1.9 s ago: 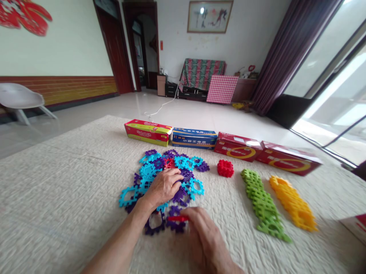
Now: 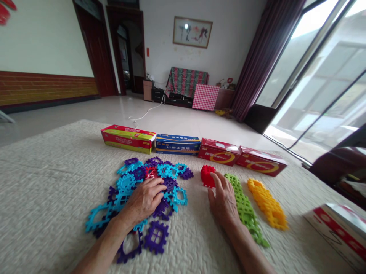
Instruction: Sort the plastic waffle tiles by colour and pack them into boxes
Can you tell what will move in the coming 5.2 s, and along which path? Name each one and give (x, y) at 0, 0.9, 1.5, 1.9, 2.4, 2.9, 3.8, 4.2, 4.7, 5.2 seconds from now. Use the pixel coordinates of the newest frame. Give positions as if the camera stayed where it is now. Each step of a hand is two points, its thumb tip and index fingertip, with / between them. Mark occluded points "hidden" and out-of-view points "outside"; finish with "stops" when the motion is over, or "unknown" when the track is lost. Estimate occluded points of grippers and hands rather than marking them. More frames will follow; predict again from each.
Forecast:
solid red waffle tile: (152, 173) (152, 173) (156, 177) (152, 170) (179, 186) (185, 192) (192, 186) (195, 183) (196, 184) (210, 181)
left hand: (161, 192)/(168, 188) (149, 181)/(155, 174) (157, 179)/(162, 171) (150, 173)/(155, 162) (176, 190)/(184, 173) (178, 208)/(183, 190) (173, 215)/(177, 208) (180, 221)/(186, 206) (180, 200)/(187, 202) (180, 200)/(187, 200)
right hand: (213, 188)/(209, 173) (189, 200)/(180, 193) (189, 199)/(181, 193) (188, 199)/(180, 194) (196, 198)/(191, 184) (190, 202)/(185, 186) (193, 192)/(192, 181) (195, 190)/(195, 179) (201, 193)/(201, 178) (214, 188)/(212, 174)

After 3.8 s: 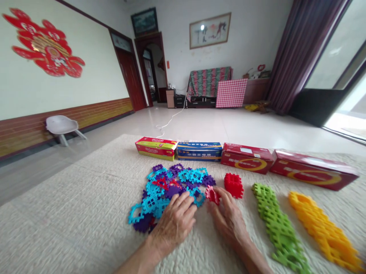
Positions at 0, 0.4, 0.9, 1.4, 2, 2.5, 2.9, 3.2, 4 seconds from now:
solid red waffle tile: (213, 195) (215, 192) (217, 193) (234, 190) stops
left hand: (194, 222)/(199, 215) (202, 229)/(208, 214) (201, 208)/(209, 211) (201, 207)/(209, 209) (202, 208)/(209, 208) (199, 205)/(208, 202) (171, 180)/(176, 182) (171, 183)/(174, 185) (159, 221)/(158, 202)
right hand: (214, 201)/(213, 190) (216, 199)/(216, 189) (223, 203)/(222, 187) (239, 200)/(236, 184) (229, 206)/(219, 190) (216, 208)/(206, 201) (216, 207)/(207, 202) stops

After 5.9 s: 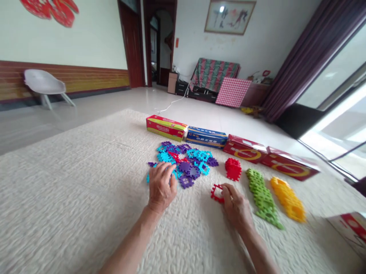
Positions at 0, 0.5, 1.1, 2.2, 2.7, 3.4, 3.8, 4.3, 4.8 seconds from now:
red open-frame waffle tile: (218, 193) (218, 194) (233, 178) (233, 178) (233, 178) hidden hidden hidden hidden
red lattice waffle tile: (185, 161) (185, 161) (185, 161) (185, 161) (184, 161) (221, 171) (230, 177) (232, 179) (235, 181)
left hand: (172, 175)/(176, 167) (205, 188)/(211, 190) (205, 187)/(211, 189) (171, 162)/(176, 154) (171, 166)/(176, 164) (173, 166)/(177, 163) (173, 166)/(177, 164) (179, 166)/(184, 166) (176, 164)/(181, 163)
right hand: (223, 189)/(220, 188) (218, 201)/(217, 188) (234, 184)/(234, 171) (197, 165)/(193, 162) (181, 159)/(183, 156) (227, 172)/(224, 166) (235, 179)/(231, 173) (228, 179)/(223, 173) (221, 180)/(216, 177)

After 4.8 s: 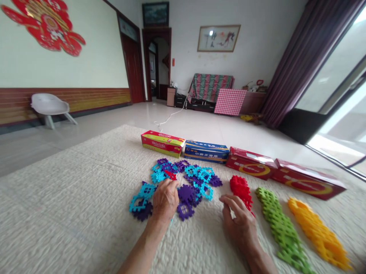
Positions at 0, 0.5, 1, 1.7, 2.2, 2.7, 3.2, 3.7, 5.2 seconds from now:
red cut-out waffle tile: (170, 175) (174, 180) (182, 171) (217, 194) (228, 199) (238, 202) (239, 208) (240, 208) (241, 210)
left hand: (173, 186)/(179, 184) (172, 181)/(177, 175) (178, 172)/(183, 170) (213, 198)/(216, 198) (214, 209)/(223, 208) (214, 206)/(222, 208) (215, 206)/(221, 208) (215, 206)/(221, 207) (220, 178)/(220, 173)
right hand: (227, 206)/(220, 202) (225, 206)/(219, 204) (225, 206)/(218, 203) (222, 200)/(221, 195) (230, 199)/(229, 195) (247, 205)/(243, 196) (246, 211)/(240, 202) (246, 210)/(241, 201) (221, 209)/(213, 212)

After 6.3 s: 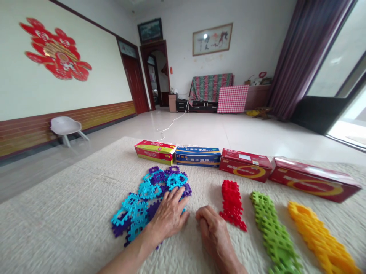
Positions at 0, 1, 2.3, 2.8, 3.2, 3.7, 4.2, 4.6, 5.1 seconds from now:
left hand: (185, 212)/(189, 199) (184, 221)/(189, 221) (179, 216)/(184, 215) (179, 215)/(184, 207) (180, 216)/(184, 206) (177, 216)/(183, 205) stops
right hand: (204, 217)/(198, 224) (199, 219)/(192, 215) (199, 231)/(192, 218) (200, 231)/(191, 218) (197, 222)/(190, 211) stops

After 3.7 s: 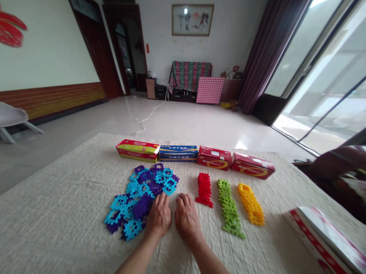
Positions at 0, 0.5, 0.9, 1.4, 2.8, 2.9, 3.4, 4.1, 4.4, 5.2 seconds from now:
light blue square-hole waffle tile: (170, 186) (170, 186) (170, 186) (170, 186) (175, 197) (174, 198) (175, 198) (179, 211) stops
purple waffle tile: hidden hidden (176, 181) (176, 181) (176, 181) (176, 181) (176, 181) (176, 181) (175, 182) (179, 189)
right hand: (181, 209)/(175, 200) (181, 208)/(174, 199) (181, 207)/(175, 199) (182, 207)/(176, 199) (178, 203)/(177, 195) (178, 203)/(176, 196) (178, 204)/(175, 196) (178, 211)/(174, 204) (176, 184)/(173, 173) (179, 194)/(178, 186)

